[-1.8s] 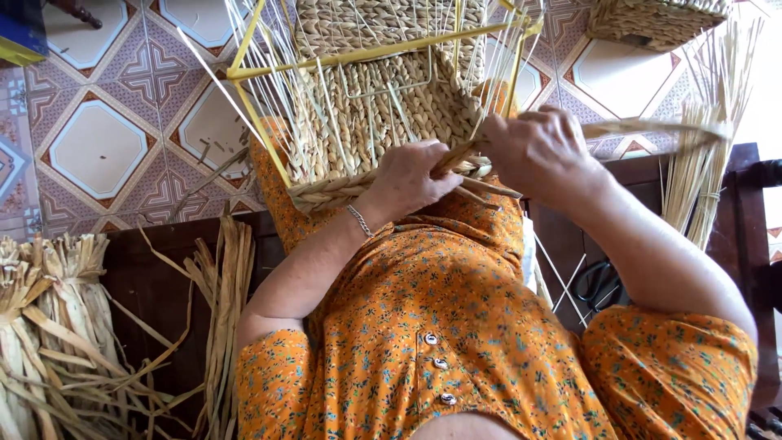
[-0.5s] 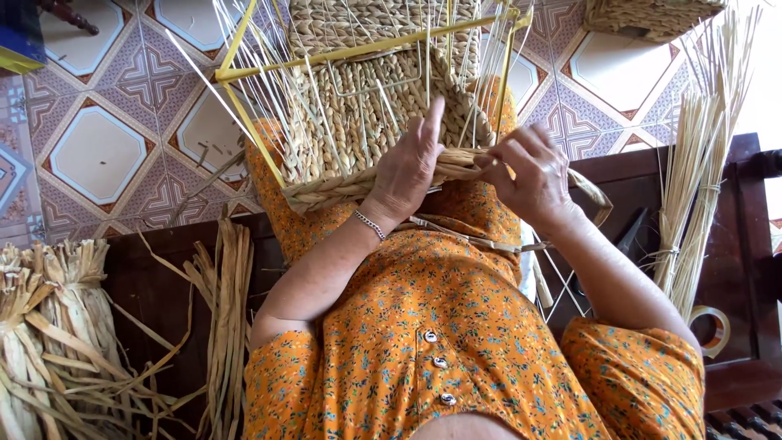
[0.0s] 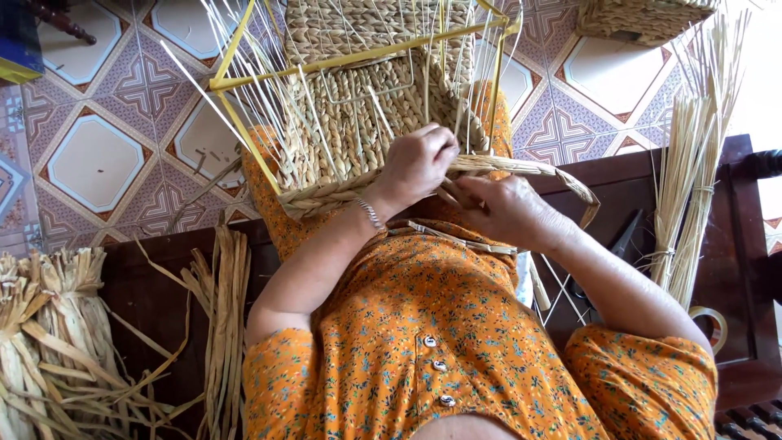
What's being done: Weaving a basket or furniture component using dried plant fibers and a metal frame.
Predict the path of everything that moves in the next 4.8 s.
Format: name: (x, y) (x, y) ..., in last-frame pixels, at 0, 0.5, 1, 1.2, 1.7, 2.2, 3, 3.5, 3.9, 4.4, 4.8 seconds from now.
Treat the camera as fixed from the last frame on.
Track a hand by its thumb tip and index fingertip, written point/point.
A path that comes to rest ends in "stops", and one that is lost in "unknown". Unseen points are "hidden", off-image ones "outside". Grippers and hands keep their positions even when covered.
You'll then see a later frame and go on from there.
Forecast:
partly woven basket with yellow metal frame: (364, 116) (367, 115) (362, 111) (358, 109) (362, 117) (383, 119) (364, 132) (372, 107) (406, 113) (409, 119) (373, 127)
black-handled scissors: (618, 247) (618, 247) (618, 247) (618, 247) (618, 247) (618, 247) (618, 247) (618, 247) (618, 247) (636, 239) (671, 225)
long dried fiber strand: hidden hidden hidden hidden hidden hidden (244, 234) (433, 207) (483, 187) (490, 203) (494, 208)
left hand: (456, 144)/(453, 147) (456, 188)/(444, 168) (445, 166)/(438, 155) (437, 171)/(433, 161) (448, 140)/(445, 135) (234, 215)/(229, 212) (243, 258)/(238, 257) (419, 219)/(420, 202) (482, 191)/(489, 179) (511, 189)/(512, 175) (505, 165)/(505, 161)
right hand: (471, 204)/(462, 187) (476, 148)/(475, 143) (462, 161)/(473, 155) (449, 155)/(479, 150) (468, 163)/(483, 162) (501, 160)/(509, 166) (492, 180)/(492, 178) (470, 182)/(461, 189) (648, 207)/(637, 211) (587, 275)/(607, 266) (619, 242)/(655, 234)

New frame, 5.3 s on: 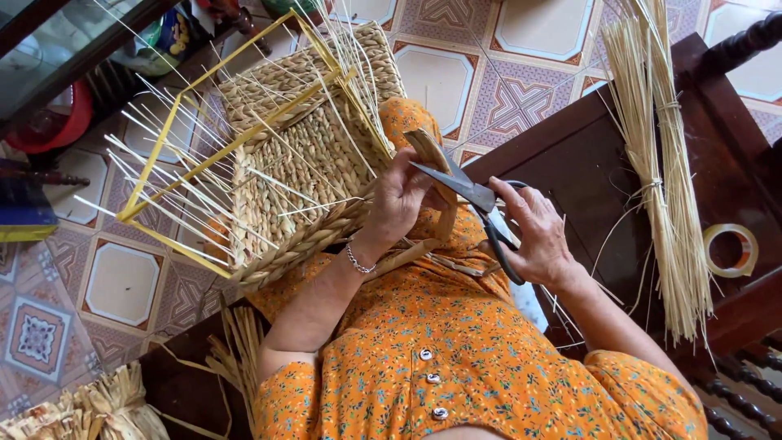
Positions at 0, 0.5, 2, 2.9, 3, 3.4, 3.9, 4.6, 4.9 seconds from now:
partly woven basket with yellow metal frame: (287, 165) (287, 162) (293, 168) (268, 165) (268, 166) (283, 148) (268, 157) stops
black-handled scissors: (479, 199) (482, 206) (519, 212) stops
long dried fiber strand: (442, 220) (452, 220) (425, 186) (273, 244) (269, 247) (322, 261) (257, 259) (286, 240) (319, 237)
left hand: (433, 172)/(436, 163) (438, 170)/(446, 171) (437, 180)/(446, 178) (337, 225)/(329, 215) (325, 225)/(319, 215) (344, 247)/(343, 251) (296, 236)/(285, 227) (297, 238)/(278, 225) (319, 247)/(308, 247)
right hand: (477, 245)/(494, 180) (479, 243)/(494, 193) (519, 174)/(524, 157) (406, 204)/(386, 170) (399, 216)/(383, 191) (389, 196)/(381, 190) (356, 222)/(349, 214) (349, 221)/(340, 209) (350, 215)/(346, 214)

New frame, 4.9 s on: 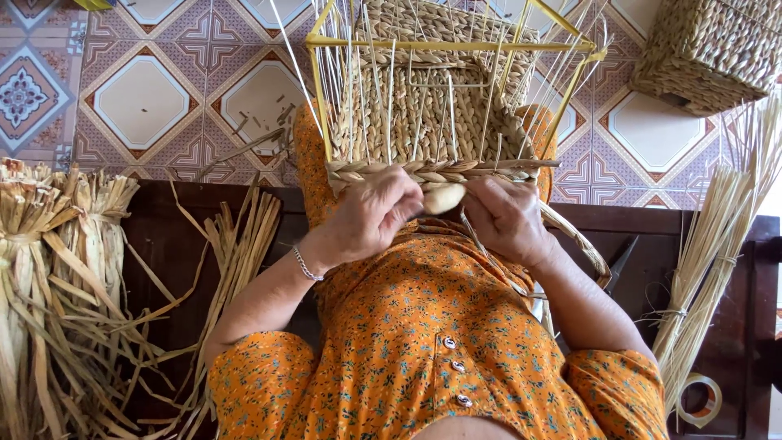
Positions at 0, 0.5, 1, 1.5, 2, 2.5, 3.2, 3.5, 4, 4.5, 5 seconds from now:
long dried fiber strand: (428, 199) (441, 198) (440, 195) (517, 171) (588, 179) (512, 154) (592, 194) (600, 203) (602, 221) (638, 185) (527, 239)
left hand: (424, 208)/(415, 203) (444, 214)/(446, 178) (442, 191)/(444, 187) (450, 199)/(461, 182) (466, 230)/(463, 216) (481, 168)/(484, 151) (474, 174)/(474, 164) (481, 146)/(485, 124) (489, 153)/(497, 145) (492, 189)/(499, 163) (493, 168)/(492, 160)
right hand: (466, 194)/(465, 191) (461, 190)/(462, 182) (463, 189)/(460, 184) (583, 169)/(574, 152) (732, 137)/(712, 117) (749, 182)/(754, 181) (480, 169)/(494, 160) (508, 174)/(517, 165) (521, 199)/(532, 190) (532, 162)/(535, 159) (524, 159)/(533, 150)

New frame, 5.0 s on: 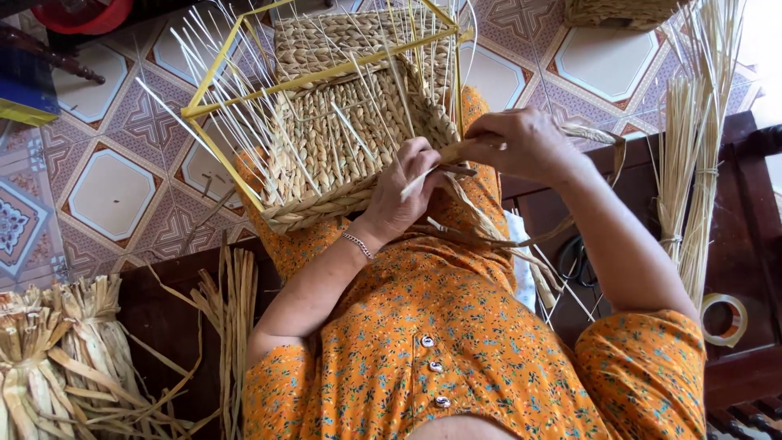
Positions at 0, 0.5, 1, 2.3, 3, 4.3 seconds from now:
long dried fiber strand: (489, 226) (487, 170) (495, 160) (370, 158) (477, 94) (582, 142)
left hand: (440, 164)/(435, 157) (442, 146)/(436, 143) (448, 147)/(453, 138) (451, 151)/(452, 148) (471, 145)/(459, 154) (470, 138)/(469, 135)
right hand: (466, 148)/(474, 137) (475, 164)/(482, 161) (499, 181)/(499, 176) (470, 118)/(456, 104) (527, 128)/(524, 128) (507, 144)/(513, 139)

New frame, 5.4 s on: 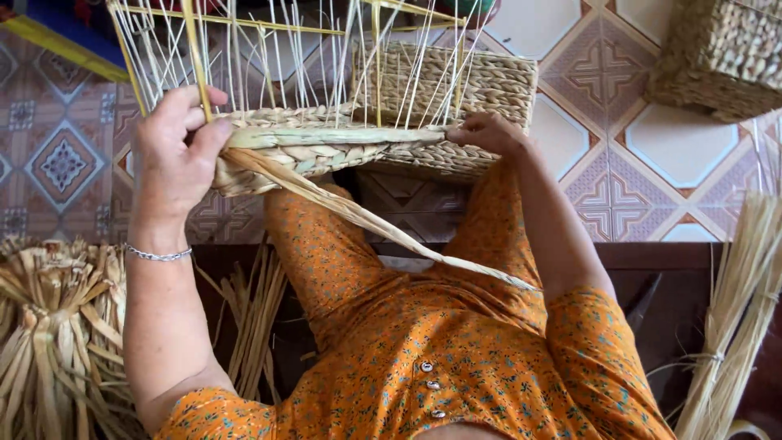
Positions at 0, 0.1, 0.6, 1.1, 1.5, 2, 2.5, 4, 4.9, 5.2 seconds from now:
partly woven basket with yellow metal frame: (324, 110) (312, 119) (398, 116) (442, 137) (431, 141) (433, 145) (436, 145) (437, 140) (427, 140) (436, 140)
long dried fiber strand: (336, 136) (325, 143) (393, 148) (430, 171) (427, 182) (433, 154) (441, 164) (434, 212) (435, 230) (443, 233)
left hand: (226, 124)/(224, 105) (208, 133)/(204, 115) (256, 153)/(249, 146) (320, 163)/(308, 149) (330, 169)/(315, 159) (348, 191)/(348, 177) (344, 185)/(341, 178) (346, 180)/(338, 173) (354, 191)/(348, 187) (355, 176)/(351, 179)
right hand: (452, 137)/(459, 140) (440, 135)/(446, 137) (539, 124)/(555, 121) (556, 170)/(575, 175) (515, 181)/(524, 175) (390, 166)/(395, 172) (403, 176)/(411, 169) (368, 196)/(360, 160) (372, 180)/(392, 178) (383, 190)/(395, 187)

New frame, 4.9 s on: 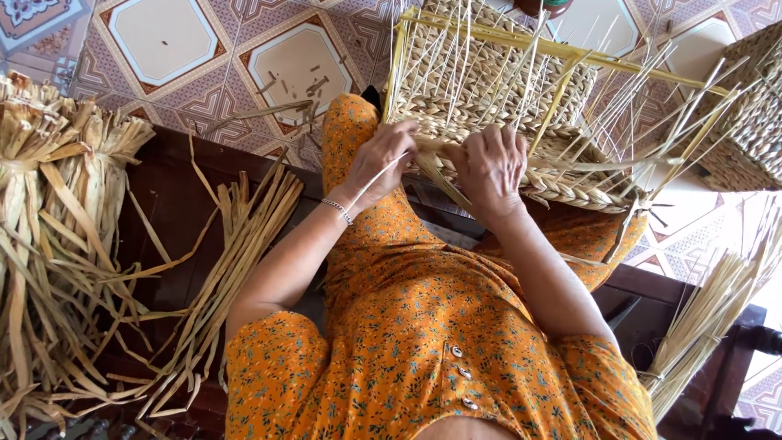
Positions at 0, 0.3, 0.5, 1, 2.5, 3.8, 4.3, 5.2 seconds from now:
long dried fiber strand: (489, 220) (489, 225) (492, 226) (460, 229) (533, 173) (518, 220) (508, 210) (525, 214)
left hand: (416, 150)/(417, 144) (414, 132)/(411, 135) (419, 125)/(416, 122) (414, 128)/(414, 93) (426, 157)/(426, 146) (442, 182)/(439, 173) (451, 156)/(446, 149) (450, 136)/(459, 128)
right hand: (446, 147)/(467, 152) (449, 161)/(462, 162) (461, 173)/(463, 168) (465, 195)/(465, 178) (457, 157)/(475, 161) (485, 140)/(495, 145) (498, 162)/(505, 169) (464, 188)/(480, 171)

